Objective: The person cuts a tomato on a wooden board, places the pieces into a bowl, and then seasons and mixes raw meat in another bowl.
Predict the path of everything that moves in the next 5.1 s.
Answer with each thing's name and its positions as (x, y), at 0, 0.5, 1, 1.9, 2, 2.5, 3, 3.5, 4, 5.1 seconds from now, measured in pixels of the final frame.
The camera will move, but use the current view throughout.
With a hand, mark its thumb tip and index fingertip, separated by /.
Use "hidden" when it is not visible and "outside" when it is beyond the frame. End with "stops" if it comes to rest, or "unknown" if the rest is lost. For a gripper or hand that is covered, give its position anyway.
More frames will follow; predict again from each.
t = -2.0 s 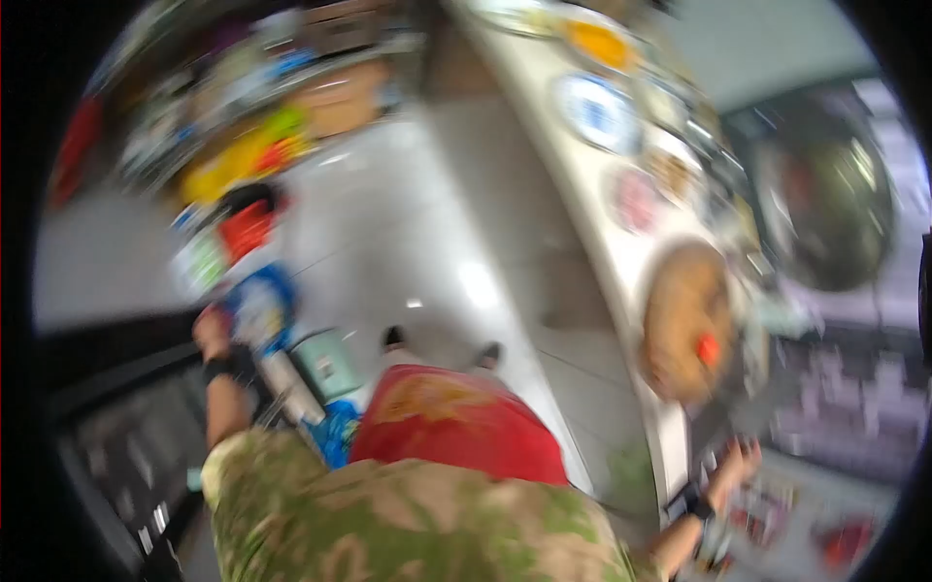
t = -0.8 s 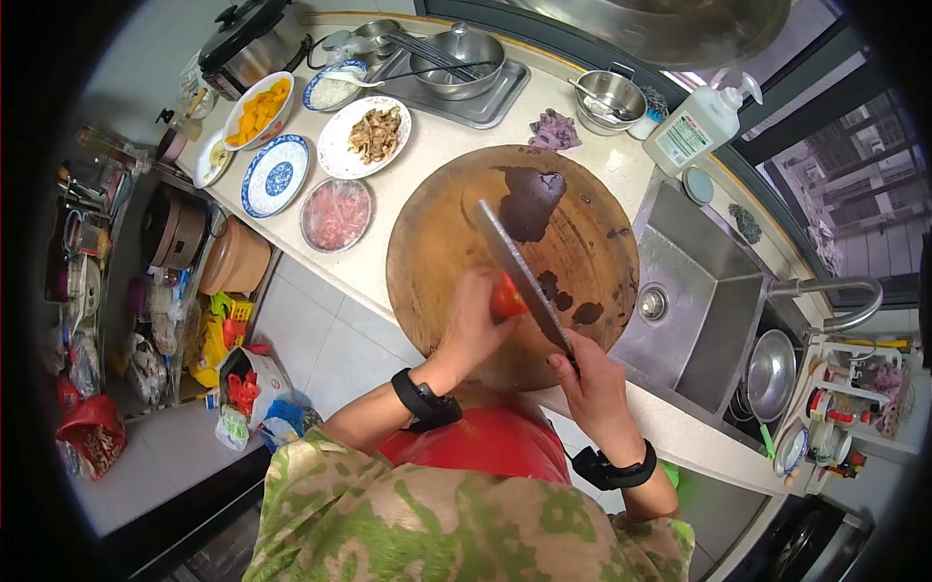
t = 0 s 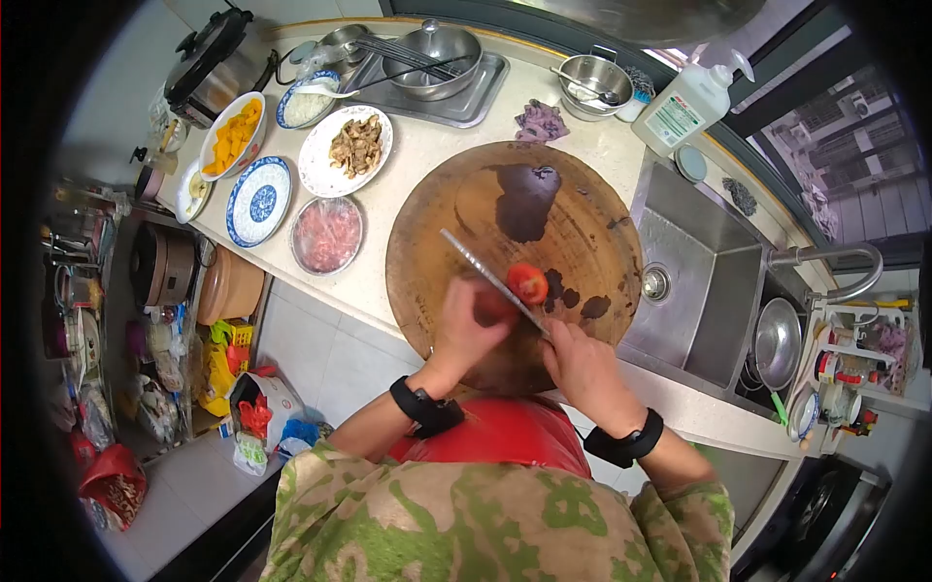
steel cleaver with wooden handle: (498, 285) (612, 273) (610, 276) (492, 305) (492, 308) (479, 293) (492, 320) (477, 290) (490, 328) (554, 294)
red tomato: (510, 294) (550, 274) (505, 298) (493, 304) (494, 304) (492, 304) (492, 306) (492, 305) (491, 306) (509, 304)
left hand: (505, 315)/(485, 288) (530, 270)/(529, 235) (512, 297)/(507, 275) (500, 326)/(487, 303) (500, 326)/(489, 303) (495, 325)/(488, 302) (493, 328)/(487, 304) (487, 329)/(479, 314) (486, 332)/(479, 317) (508, 327)/(521, 281)
right hand: (546, 348)/(552, 328) (612, 346)/(615, 330) (615, 343)/(619, 330) (546, 369)/(546, 348) (550, 372)/(549, 350) (536, 347)/(538, 333) (552, 383)/(550, 358) (530, 347)/(534, 338) (545, 385)/(548, 373) (579, 357)/(580, 347)

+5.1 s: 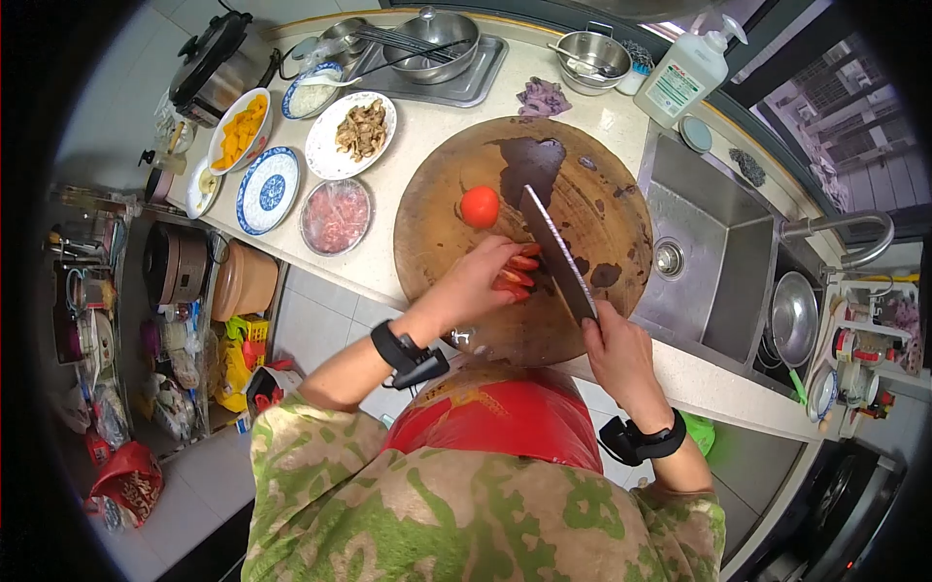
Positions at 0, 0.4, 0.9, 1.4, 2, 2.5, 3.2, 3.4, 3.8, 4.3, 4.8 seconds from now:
steel cleaver with wooden handle: (561, 259) (559, 256) (539, 267) (521, 247) (530, 275) (535, 251) (530, 291) (522, 268) (574, 267) (588, 256) (494, 274)
red tomato: (517, 272) (527, 271) (531, 272) (531, 263) (532, 270) (525, 274) (538, 274) (541, 273) (535, 257) (481, 200) (480, 274)
left hand: (516, 296)/(527, 248) (528, 298)/(525, 250) (530, 289)/(533, 254) (534, 290)/(533, 251) (516, 293)/(518, 267) (520, 291)/(515, 270) (514, 292)/(510, 279) (514, 293)/(512, 278) (521, 258)/(517, 237) (487, 218)/(476, 186) (481, 291)/(477, 259)
right hand: (589, 322)/(590, 313) (593, 320)/(593, 305) (568, 349)/(574, 321) (553, 322)/(560, 308) (557, 359)/(564, 343) (554, 319)/(563, 309) (557, 357)/(567, 345) (551, 338)/(560, 325) (592, 340)/(599, 332) (600, 330)/(605, 314) (537, 346)/(535, 318)

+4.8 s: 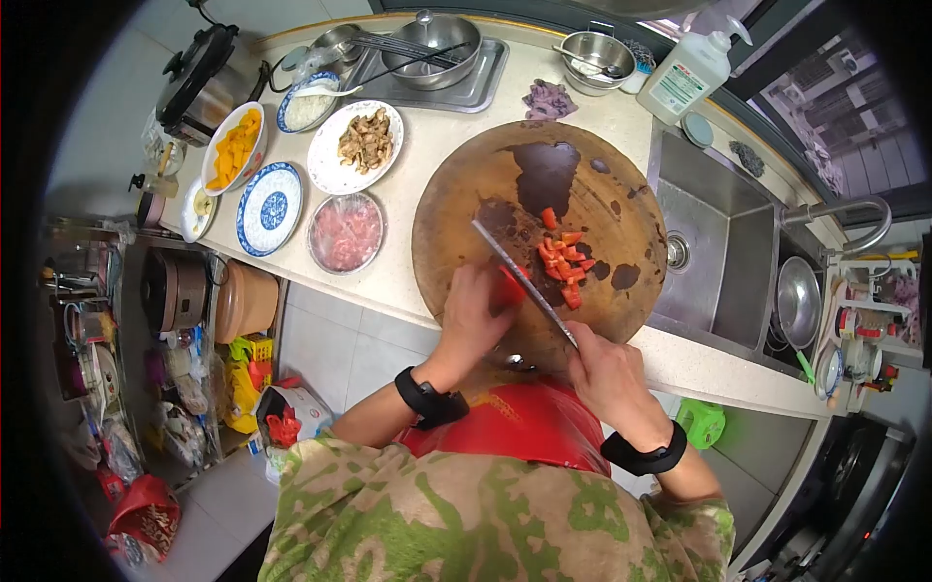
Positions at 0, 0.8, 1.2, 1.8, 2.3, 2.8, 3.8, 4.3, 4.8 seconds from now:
steel cleaver with wooden handle: (526, 285) (506, 269) (519, 297) (488, 274) (501, 300) (483, 288) (522, 246) (642, 274) (578, 288)
red tomato: (508, 285) (511, 283) (511, 285) (504, 278) (505, 285) (508, 287) (498, 281) (524, 284) (537, 292)
left hand: (509, 302)/(505, 270) (504, 304)/(501, 280) (505, 304)/(502, 275) (502, 306)/(501, 282) (504, 309)/(502, 286) (500, 309)/(500, 290) (489, 283)/(505, 247) (511, 303)/(540, 268) (538, 314)/(539, 278)
right hand: (573, 354)/(570, 327) (568, 321)/(558, 297) (592, 344)/(576, 314) (553, 315)/(542, 295) (574, 338)/(563, 317) (552, 325)/(543, 307) (577, 316)/(572, 298) (640, 329)/(634, 330) (608, 351)/(610, 333)

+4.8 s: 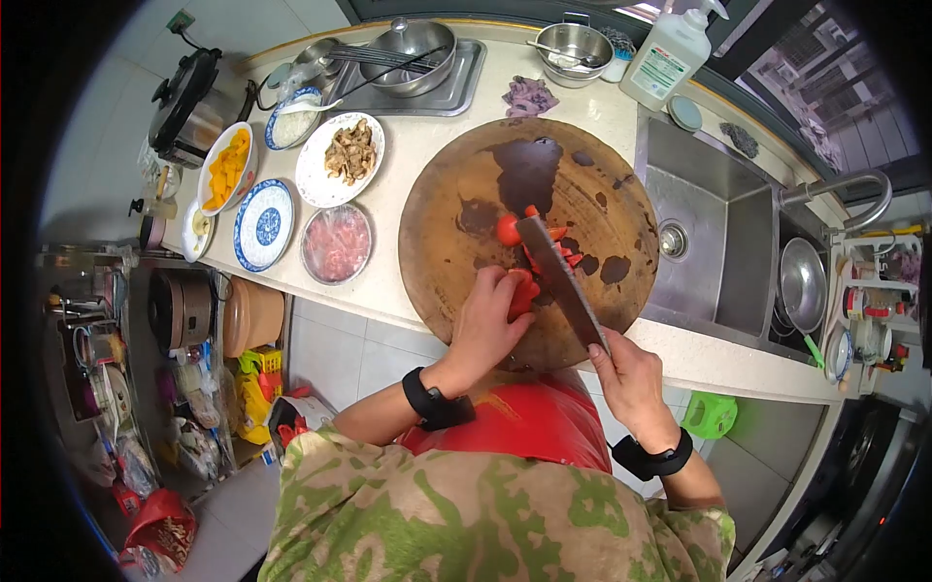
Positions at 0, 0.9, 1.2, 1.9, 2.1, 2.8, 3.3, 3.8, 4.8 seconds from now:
steel cleaver with wooden handle: (562, 285) (541, 294) (491, 246) (506, 268) (500, 261) (516, 268) (499, 268) (501, 266) (511, 266)
red tomato: (521, 291) (534, 262) (530, 255) (522, 258) (521, 257) (508, 252) (510, 261) (519, 255) (525, 253)
left hand: (524, 313)/(522, 277) (515, 292)/(509, 283) (505, 279)/(492, 269) (490, 272)/(478, 266) (491, 267)/(480, 265) (485, 276)/(478, 275) (481, 278)/(472, 276) (485, 277)/(476, 275) (497, 306)/(497, 295)
right hand: (595, 348)/(598, 329) (585, 351)/(586, 333) (548, 295)/(551, 287) (562, 321)/(563, 305) (555, 312)/(559, 301) (571, 312)/(570, 294) (549, 307)/(556, 294) (557, 306)/(555, 292) (569, 311)/(564, 294)

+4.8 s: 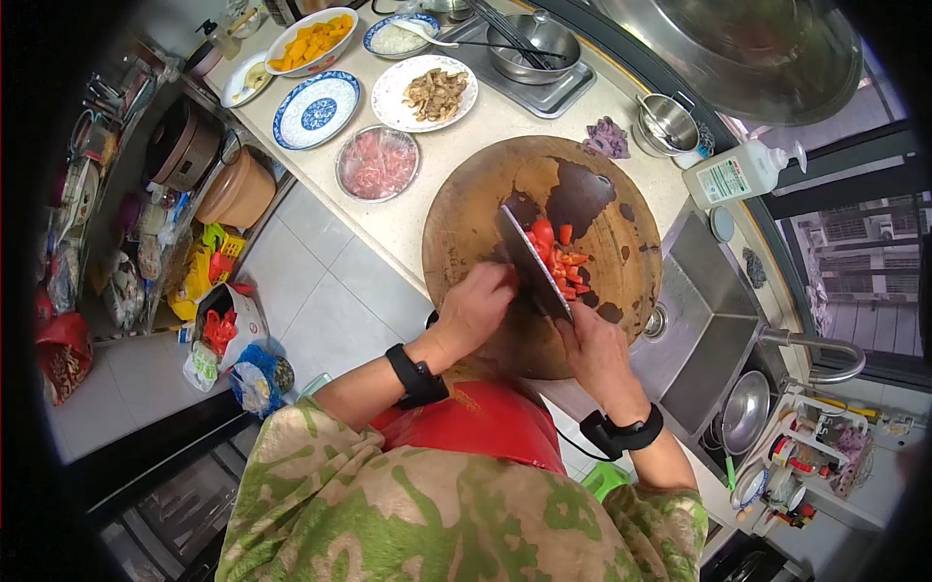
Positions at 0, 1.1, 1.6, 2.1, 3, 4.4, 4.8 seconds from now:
steel cleaver with wooden handle: (536, 266) (497, 272) (512, 283) (590, 261) (528, 273) (494, 273) (507, 267)
left hand: (504, 295)/(511, 284) (495, 295)/(498, 289) (496, 296)/(499, 289) (538, 235)/(547, 227) (482, 276)/(491, 267) (469, 274)/(482, 268) (477, 273)/(481, 264)
right hand: (566, 330)/(569, 313) (545, 335)/(546, 322) (550, 342)/(554, 333) (590, 319)/(596, 306) (547, 343)/(553, 319) (529, 337)/(528, 323) (528, 341)/(534, 333)

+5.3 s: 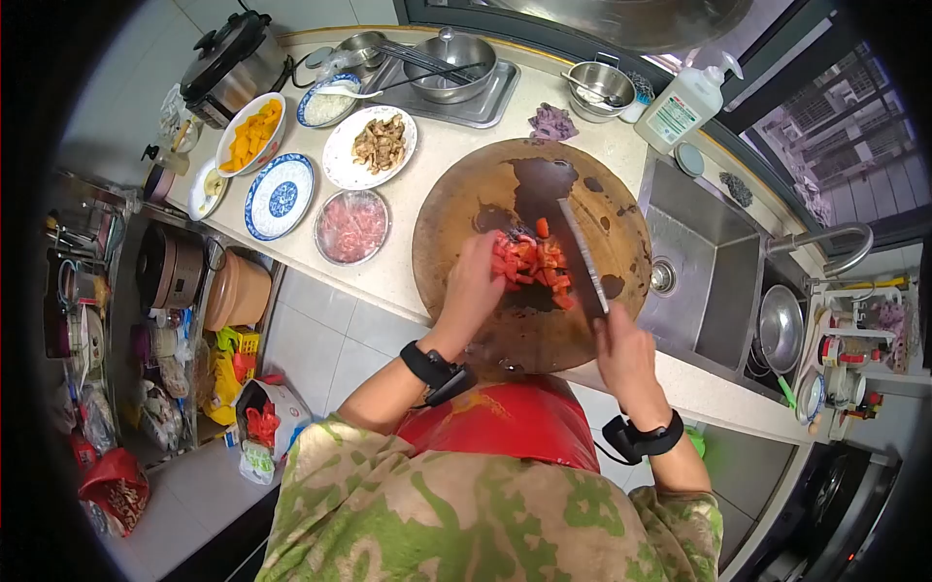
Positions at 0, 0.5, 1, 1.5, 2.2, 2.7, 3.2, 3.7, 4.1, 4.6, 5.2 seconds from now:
steel cleaver with wooden handle: (582, 260) (616, 284) (562, 283) (525, 255) (281, 203) (285, 190) (512, 253) (592, 278) (581, 279) stops
red tomato: (532, 262) (549, 263) (555, 257) (520, 235) (277, 190) (271, 186) (274, 201) stops
steel bowl of raw meat: (351, 227) (351, 227) (351, 227) (351, 227) (351, 227) (351, 227) (351, 227) (351, 227) (351, 227) (355, 232) (356, 252)
clear plastic wrap: (351, 226) (351, 226) (351, 226) (351, 226) (351, 226) (351, 226) (351, 226) (356, 229) (351, 227) (340, 231) (343, 253)
left hand: (497, 275)/(495, 241) (543, 260)/(530, 220) (572, 282)/(566, 246) (522, 249)/(516, 216) (277, 190)/(268, 173) (274, 186)/(273, 177) (305, 216)/(304, 201) (319, 230)/(321, 233) (308, 226)/(308, 227) (303, 227)/(302, 228) (299, 246)/(314, 232)
right hand: (596, 325)/(600, 317) (625, 324)/(626, 320) (561, 315)/(558, 314) (524, 301)/(522, 294) (277, 222)/(278, 221) (280, 213)/(283, 214) (499, 290)/(502, 290) (587, 314)/(601, 312) (414, 286)/(430, 267) (378, 250)/(392, 246) (387, 263)/(403, 254)

